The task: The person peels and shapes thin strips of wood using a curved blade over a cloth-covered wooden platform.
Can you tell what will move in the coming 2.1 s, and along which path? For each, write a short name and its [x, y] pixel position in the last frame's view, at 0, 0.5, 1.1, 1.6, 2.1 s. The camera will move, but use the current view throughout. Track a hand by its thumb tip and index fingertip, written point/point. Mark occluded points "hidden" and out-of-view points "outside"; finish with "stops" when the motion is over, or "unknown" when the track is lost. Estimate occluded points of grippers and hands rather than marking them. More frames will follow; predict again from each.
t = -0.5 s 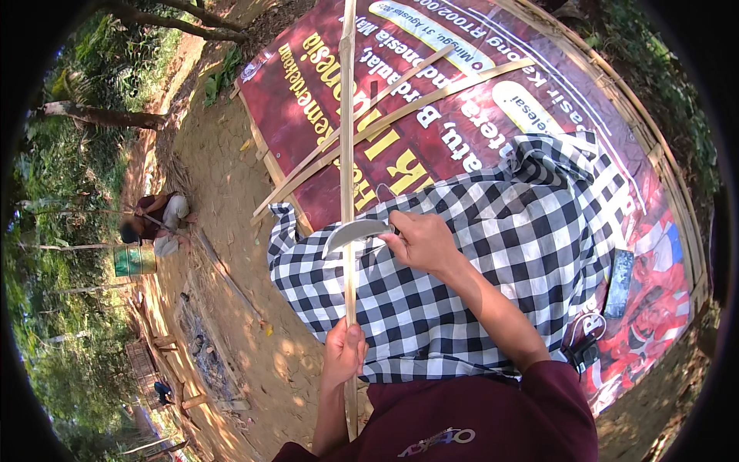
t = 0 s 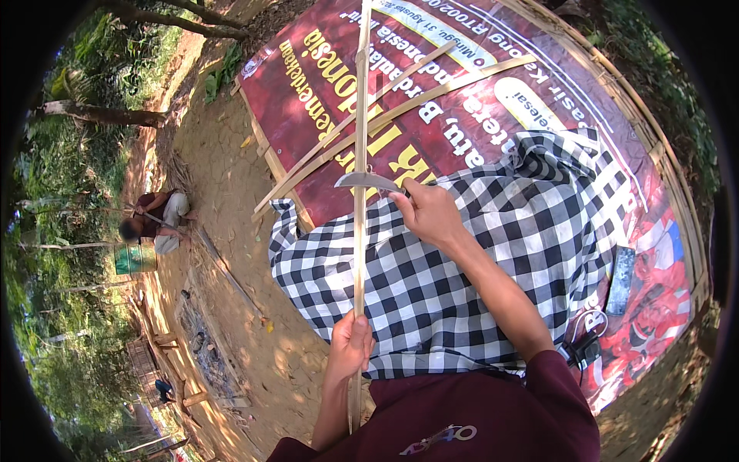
curved metal knife: [373, 181] [378, 202] [391, 180] [387, 177] [374, 202]
long thin bamboo strip: [360, 208] [375, 223] [368, 219] [365, 217] [359, 223]
right hand: [391, 205]/[409, 202] [395, 206]/[410, 202] [405, 192]/[421, 196] [402, 191]/[419, 193] [392, 201]/[408, 201]

